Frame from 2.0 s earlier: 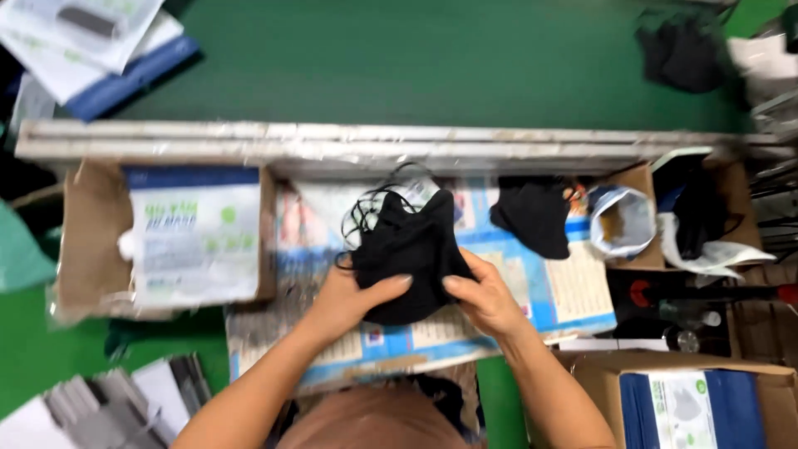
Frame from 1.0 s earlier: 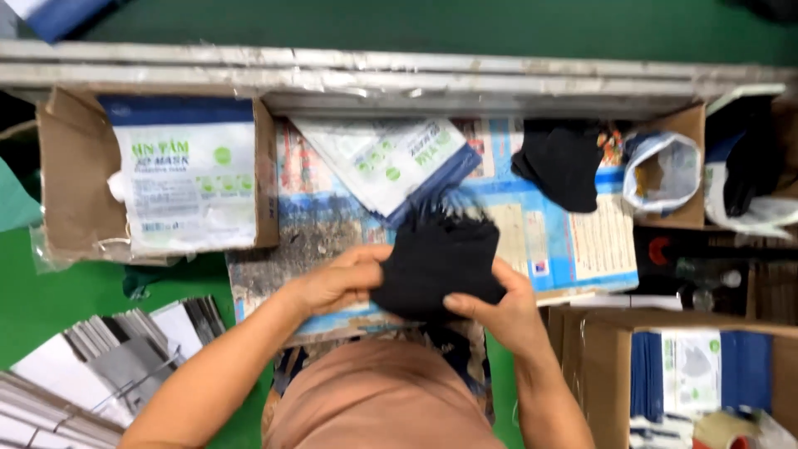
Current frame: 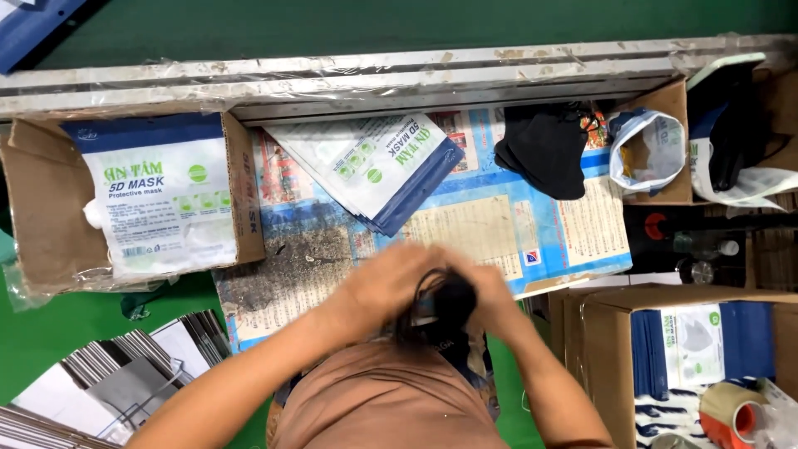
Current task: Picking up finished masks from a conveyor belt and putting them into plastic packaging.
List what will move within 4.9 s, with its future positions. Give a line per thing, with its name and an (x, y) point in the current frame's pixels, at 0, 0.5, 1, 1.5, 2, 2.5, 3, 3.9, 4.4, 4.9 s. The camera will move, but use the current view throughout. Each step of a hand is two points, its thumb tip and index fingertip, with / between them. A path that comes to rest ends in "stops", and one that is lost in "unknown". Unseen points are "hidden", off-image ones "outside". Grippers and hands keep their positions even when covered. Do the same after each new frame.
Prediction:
stack of black face masks: (440, 308) (510, 213) (470, 234) (493, 285) hidden hidden hidden hidden hidden hidden
white and blue mask pouch: (391, 168) (394, 166) (402, 182) (423, 214) (424, 293) (459, 343) (460, 327) (451, 321) (438, 219) outside
left hand: (423, 290)/(442, 271) (403, 205)/(404, 199) (416, 213)/(411, 213) (438, 286)/(433, 272) (465, 345)/(470, 311) (462, 336)/(462, 319) (456, 322)/(449, 317) (459, 327)/(449, 311) (445, 239)/(448, 218) (177, 125)/(191, 119)
right hand: (438, 296)/(433, 251) (481, 220)/(471, 209) (442, 249)/(442, 234) (448, 293)/(449, 271) (446, 307)/(442, 295) (468, 327)/(484, 275) (461, 322)/(465, 315) unknown

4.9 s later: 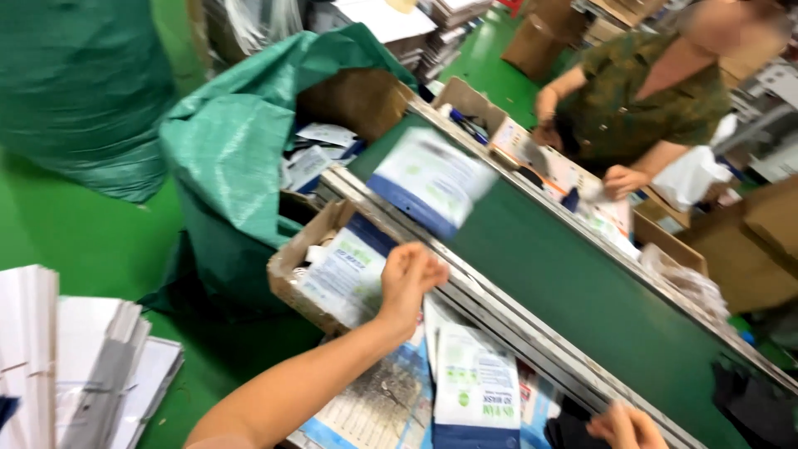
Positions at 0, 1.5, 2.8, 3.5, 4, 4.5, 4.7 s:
stack of black face masks: (753, 404) (753, 404) (622, 319) (457, 446) outside outside outside
left hand: (429, 255)/(430, 256) (453, 359)/(456, 327) (449, 369)/(450, 335) outside/(446, 404) outside/(441, 445) outside outside

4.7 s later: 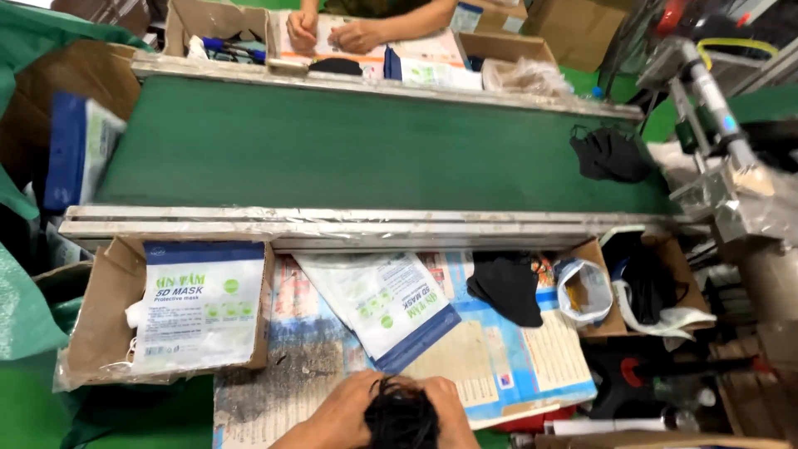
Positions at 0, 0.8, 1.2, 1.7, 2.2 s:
stack of black face masks: (401, 418) (469, 370) (494, 334) (460, 330) (481, 349)
white and blue mask pouch: (395, 309) (395, 309) (394, 297) (404, 289) (429, 301)
left hand: (390, 411)/(399, 384) (412, 366)/(416, 339) (408, 347)/(409, 338) (414, 324)/(411, 321) (432, 351)/(427, 340)
right hand: (401, 412)/(408, 368) (461, 382)/(460, 359) (471, 344)/(464, 336) (433, 348)/(435, 333) (440, 361)/(442, 341)

